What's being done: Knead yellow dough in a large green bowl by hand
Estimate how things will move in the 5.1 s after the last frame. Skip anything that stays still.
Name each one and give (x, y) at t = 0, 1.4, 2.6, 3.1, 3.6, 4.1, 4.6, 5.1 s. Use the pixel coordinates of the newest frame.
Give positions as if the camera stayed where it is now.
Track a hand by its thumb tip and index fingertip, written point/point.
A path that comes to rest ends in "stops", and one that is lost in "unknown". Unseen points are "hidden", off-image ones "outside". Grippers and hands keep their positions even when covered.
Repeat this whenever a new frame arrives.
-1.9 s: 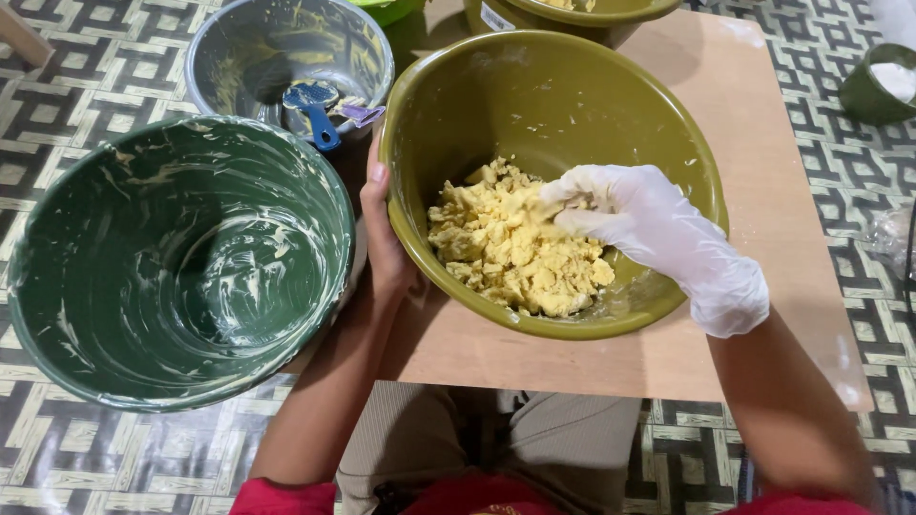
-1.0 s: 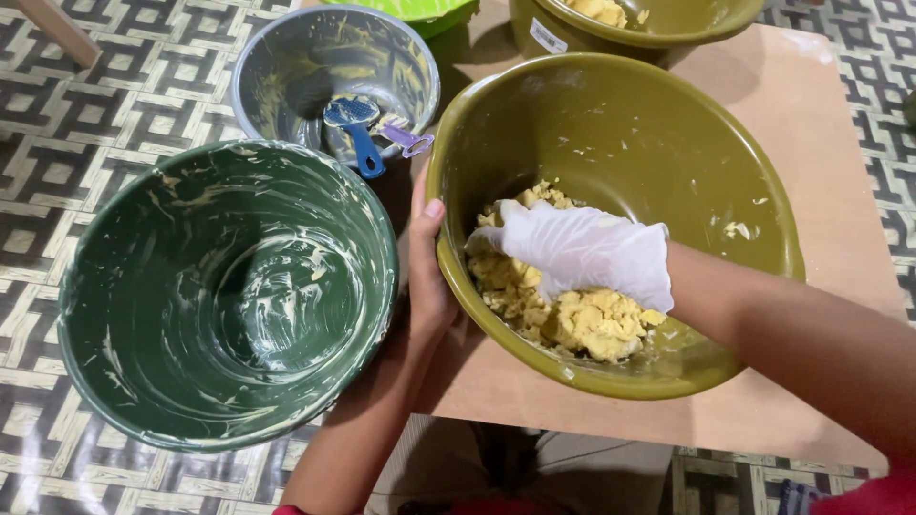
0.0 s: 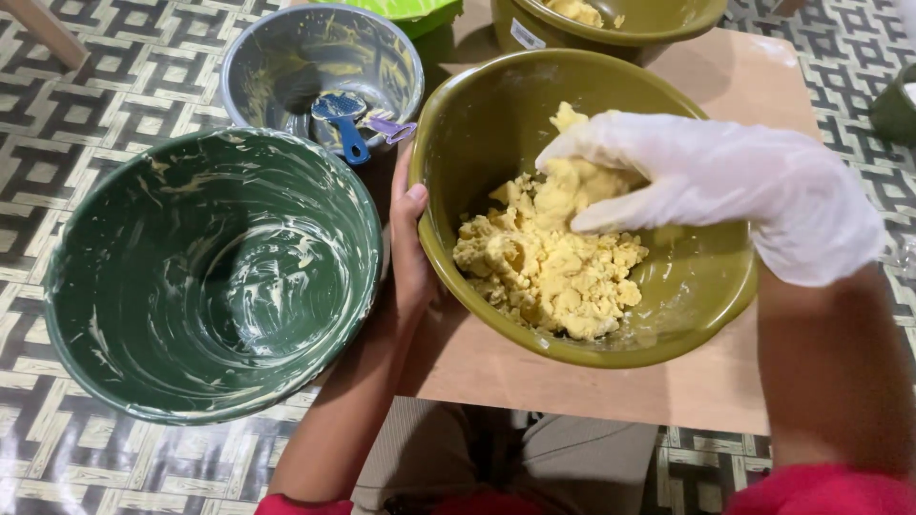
crumbly yellow dough: (554, 243) (552, 262) stops
right hand: (580, 227)/(543, 166) (599, 173)/(594, 178) (598, 174)/(616, 189) (615, 150)/(590, 164) (606, 146)/(602, 183) (608, 155)/(606, 175) (607, 179)/(596, 131) (615, 164)/(593, 177)

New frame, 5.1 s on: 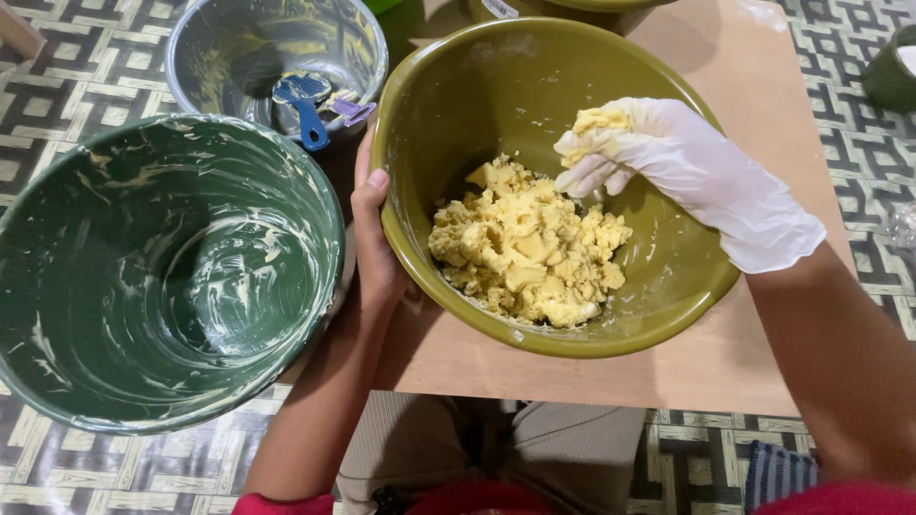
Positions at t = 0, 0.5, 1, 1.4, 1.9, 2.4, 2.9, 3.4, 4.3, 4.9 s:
right hand: (585, 139)/(564, 154) (605, 94)/(586, 127) (564, 143)/(562, 153) (578, 245)/(542, 208) (590, 143)/(561, 135) (603, 93)/(603, 153) (588, 131)/(589, 114) (597, 111)/(572, 85) (582, 136)/(569, 115) (600, 128)/(575, 97)

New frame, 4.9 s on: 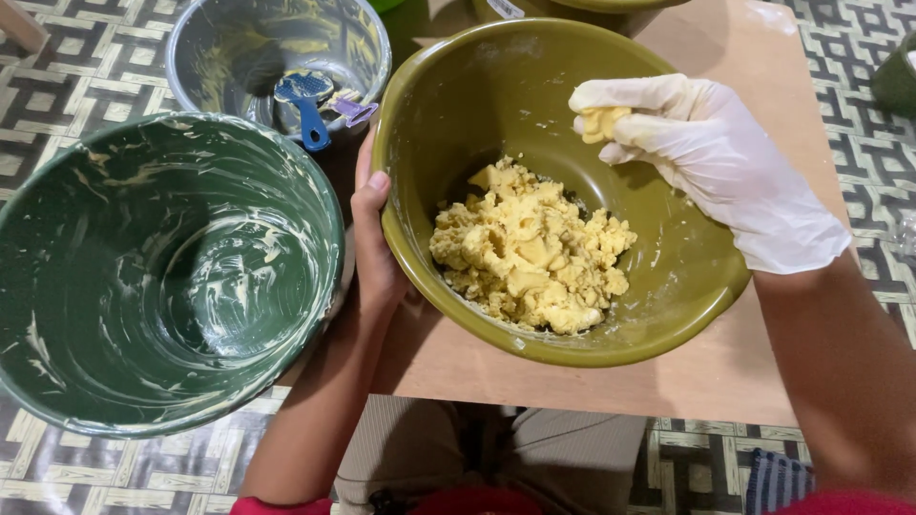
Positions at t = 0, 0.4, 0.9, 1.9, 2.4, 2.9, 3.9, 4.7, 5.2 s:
right hand: (609, 132)/(584, 99) (608, 121)/(594, 105) (605, 121)/(593, 122) (646, 99)/(607, 48) (640, 86)/(622, 37) (616, 120)/(608, 70) (609, 109)/(589, 152) (622, 176)/(636, 213) (672, 282)/(678, 240)

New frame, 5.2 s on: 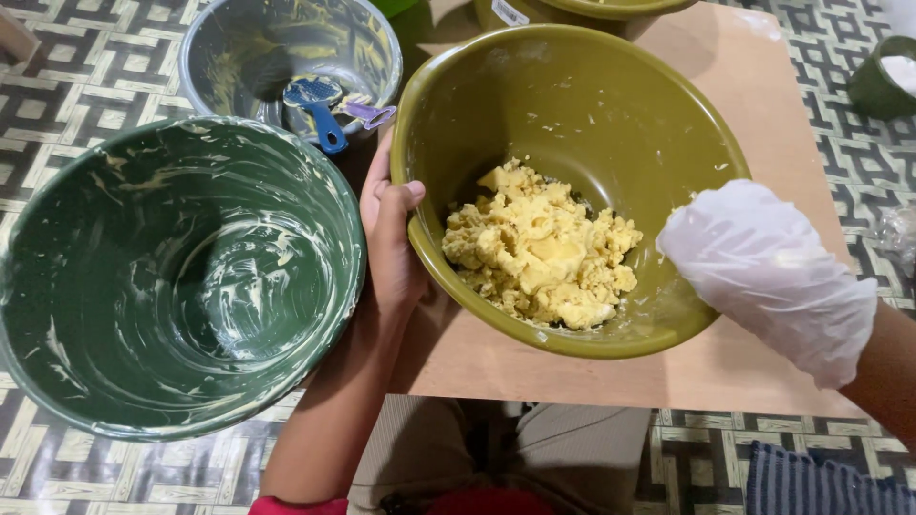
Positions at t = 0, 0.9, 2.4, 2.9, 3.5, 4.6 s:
right hand: (682, 276)/(686, 236) (488, 313)/(447, 212) (589, 212)/(553, 191) (495, 221)/(498, 206) (599, 244)/(532, 167) (592, 242)/(557, 182)

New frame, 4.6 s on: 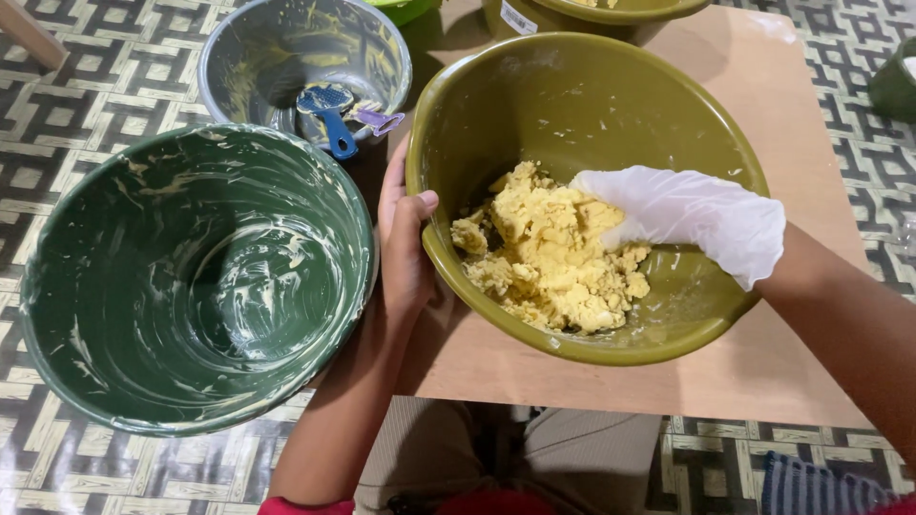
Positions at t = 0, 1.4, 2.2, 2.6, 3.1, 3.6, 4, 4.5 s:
right hand: (606, 248)/(570, 188) (622, 265)/(583, 189) (533, 241)/(477, 189) (521, 197)/(505, 138) (600, 166)/(564, 168) (566, 231)/(586, 221) (586, 201)/(569, 189) (552, 223)/(502, 185)

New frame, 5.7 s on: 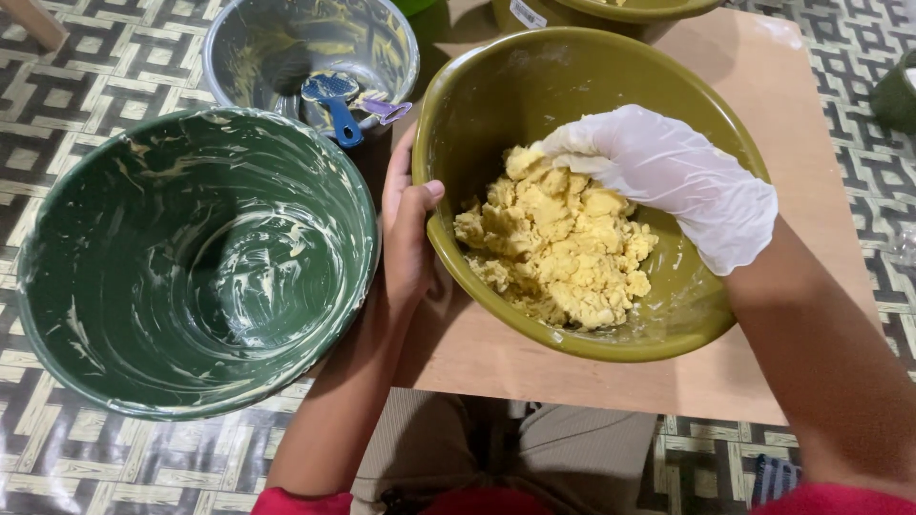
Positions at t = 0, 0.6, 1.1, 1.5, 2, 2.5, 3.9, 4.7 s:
large olive-green mixing bowl: (591, 193) (597, 195) (591, 193) (591, 192) (595, 196) (601, 197) (618, 211) (620, 211)
crumbly yellow dough: (555, 239) (553, 250) (557, 235) (556, 240) (557, 246) (554, 260) (582, 256) (574, 253)
left hand: (442, 185)/(424, 118) (440, 185)/(420, 119) (436, 184)/(416, 116) (438, 186)/(420, 115) (437, 186)/(417, 118) (440, 187)/(423, 121) (605, 399)/(592, 356) (532, 320)/(441, 247)
right hand: (562, 168)/(545, 159) (552, 233)/(519, 182) (546, 179)/(527, 137) (525, 170)/(551, 171) (528, 197)/(541, 178) (519, 255)/(492, 216) (682, 241)/(650, 205) (622, 236)/(653, 237)

